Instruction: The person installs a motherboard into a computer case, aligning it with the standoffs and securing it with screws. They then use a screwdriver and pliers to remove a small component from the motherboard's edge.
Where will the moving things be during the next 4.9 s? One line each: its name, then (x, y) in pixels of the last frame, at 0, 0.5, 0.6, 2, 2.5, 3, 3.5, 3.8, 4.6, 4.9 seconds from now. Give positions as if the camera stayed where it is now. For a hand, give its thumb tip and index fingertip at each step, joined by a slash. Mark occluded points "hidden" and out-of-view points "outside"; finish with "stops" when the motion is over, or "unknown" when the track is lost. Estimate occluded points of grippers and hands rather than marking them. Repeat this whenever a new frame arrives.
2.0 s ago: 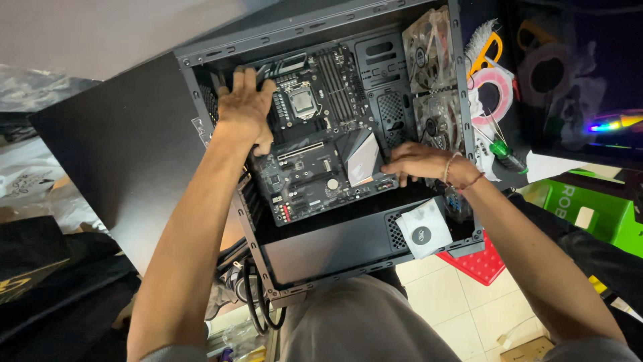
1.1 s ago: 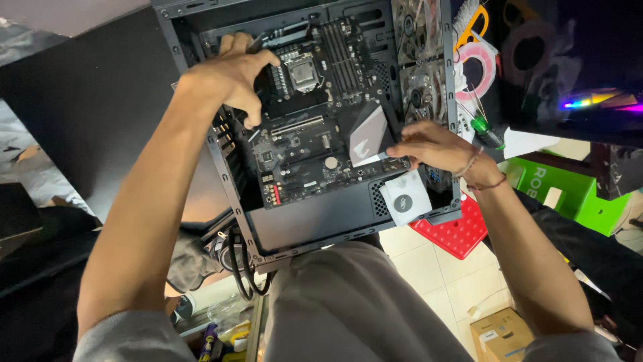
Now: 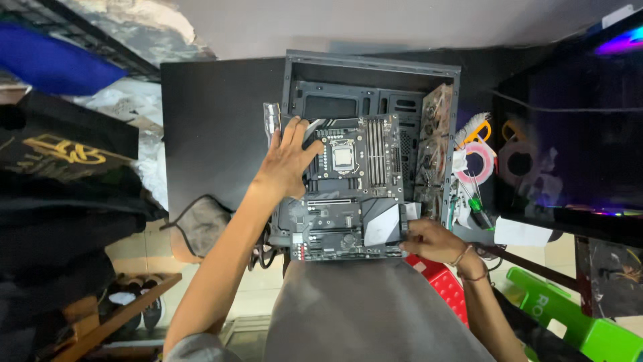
black ATX motherboard: (345, 188) (323, 192) (316, 193) (343, 181) (337, 196) (341, 204) (347, 214) (357, 225) (353, 245) (350, 244)
left hand: (294, 191)/(315, 156) (274, 211)/(283, 168) (269, 215)/(277, 170) (327, 216)/(307, 174) (333, 216)/(315, 179) (317, 227)/(315, 205) (380, 263)/(374, 247) (384, 263)/(375, 245) (379, 301)/(372, 260) (390, 316)/(380, 308)
right hand: (405, 245)/(409, 245) (382, 235)/(390, 231) (375, 232)/(387, 228) (416, 271)/(409, 267) (404, 291)/(405, 288) (399, 294)/(401, 288) (415, 315)/(405, 288) (418, 309)/(409, 297) (404, 308)/(400, 304) (401, 308)/(397, 304)

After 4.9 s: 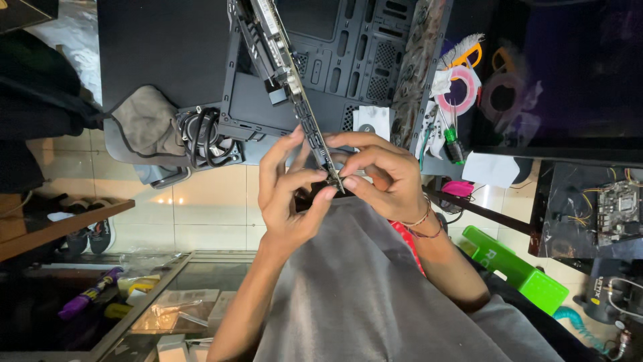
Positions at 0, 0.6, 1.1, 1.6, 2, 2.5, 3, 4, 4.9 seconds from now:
black ATX motherboard: (293, 88) (291, 94) (288, 94) (290, 94) (289, 94) (288, 93) (288, 92) (289, 83) (310, 61)
left hand: (333, 186)/(323, 176) (331, 183)/(326, 181) (328, 182)/(327, 185) (329, 183)/(327, 182) (341, 192)/(326, 171) (339, 192)/(323, 164) (341, 192)/(329, 165) (255, 102)/(238, 70) (275, 66)/(243, 44)
right hand: (347, 176)/(344, 175) (340, 180)/(341, 176) (334, 180)/(337, 179) (341, 174)/(341, 173) (340, 178)/(341, 175) (338, 182)/(342, 178) (340, 180)/(341, 175) (335, 190)/(347, 174) (366, 175)/(376, 149)

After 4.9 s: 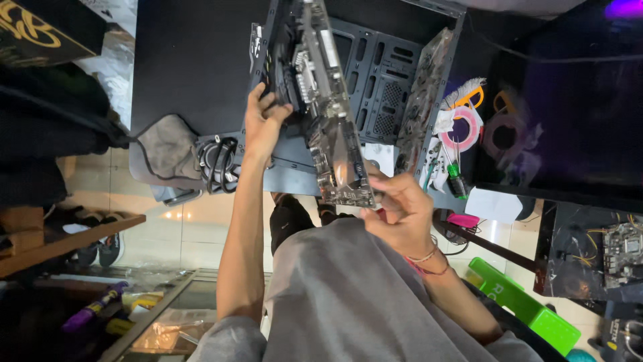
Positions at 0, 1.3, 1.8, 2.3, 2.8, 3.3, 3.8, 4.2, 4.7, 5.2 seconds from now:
black ATX motherboard: (321, 101) (284, 123) (278, 130) stops
green and black screwdriver: (453, 172) (453, 172) (453, 172) (453, 172) (453, 172) (453, 172) (453, 172) (455, 174) (460, 184) (436, 200)
left hand: (290, 107)/(263, 85) (233, 121)/(201, 94) (232, 125)/(206, 102) (235, 125)/(208, 106) (305, 170)/(302, 166) (394, 177)/(397, 176) (463, 196)/(467, 195) (480, 183)/(483, 181) (471, 181)/(475, 179) (463, 181)/(464, 179)
right hand: (368, 211)/(378, 189) (349, 189)/(357, 147) (349, 182)/(353, 146) (350, 181)/(351, 151) (354, 169)/(355, 148) (405, 182)/(407, 175) (453, 199)/(456, 194) (459, 184)/(468, 175) (464, 189)/(477, 183) (465, 203)/(450, 195)

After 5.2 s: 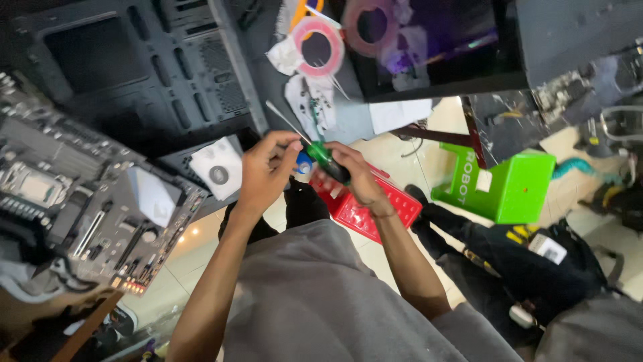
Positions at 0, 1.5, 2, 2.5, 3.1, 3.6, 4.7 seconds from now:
black ATX motherboard: (80, 196) (86, 208) (88, 198) (83, 196) (84, 199) (91, 197) (77, 201)
green and black screwdriver: (318, 152) (182, 194) (179, 211) (180, 210) (178, 213) (180, 207) (189, 199)
left hand: (296, 146)/(299, 140) (194, 212)/(161, 196) (192, 203)/(192, 197) (194, 212)/(196, 185) (173, 198)/(186, 184) (185, 192)/(204, 174) (181, 188)/(193, 188)
right hand: (332, 152)/(319, 146) (129, 234)/(131, 204) (138, 252)/(118, 235) (147, 248)/(120, 237) (132, 266)/(122, 237) (151, 246)/(136, 220) (157, 236)/(150, 208)

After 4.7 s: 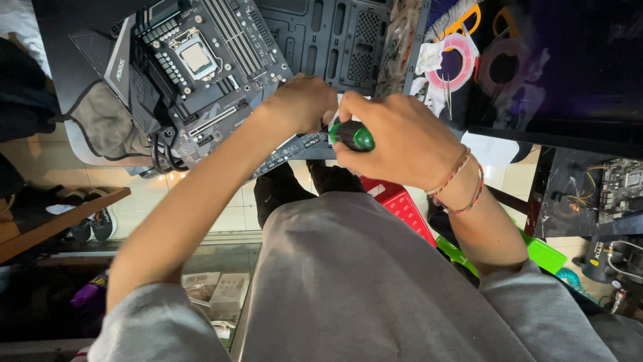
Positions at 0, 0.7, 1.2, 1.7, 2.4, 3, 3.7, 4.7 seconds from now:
green and black screwdriver: (342, 133) (338, 132) (345, 131) (374, 136) (408, 154) (399, 152) (329, 199) (395, 240)
left hand: (311, 123)/(319, 128) (309, 150)/(305, 128) (305, 148)/(307, 128) (320, 140)/(313, 133) (317, 136)/(314, 138) (319, 137)/(325, 132) (335, 162)/(349, 156) (415, 217)/(424, 215)
right hand: (342, 147)/(347, 121) (330, 156)/(335, 131) (381, 134)/(349, 137) (391, 145)/(381, 125) (422, 167)/(418, 145) (417, 158)/(409, 147) (347, 215)/(344, 201) (398, 243)/(396, 237)

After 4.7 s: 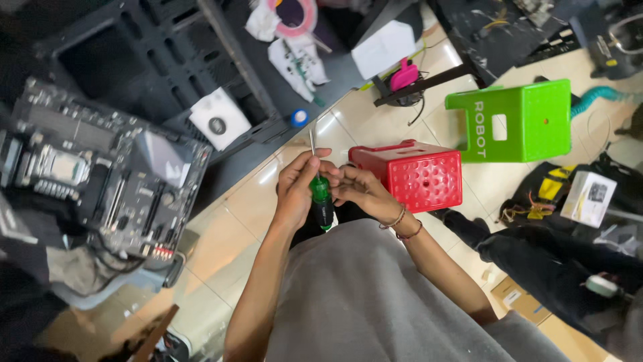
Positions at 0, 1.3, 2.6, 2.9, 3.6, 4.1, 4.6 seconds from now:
green and black screwdriver: (320, 189) (519, 44) outside outside outside outside outside
left hand: (315, 158)/(328, 150) (527, 28)/(524, 29) outside outside outside outside outside
right hand: (332, 190)/(329, 186) (530, 49)/(519, 44) outside outside outside outside outside

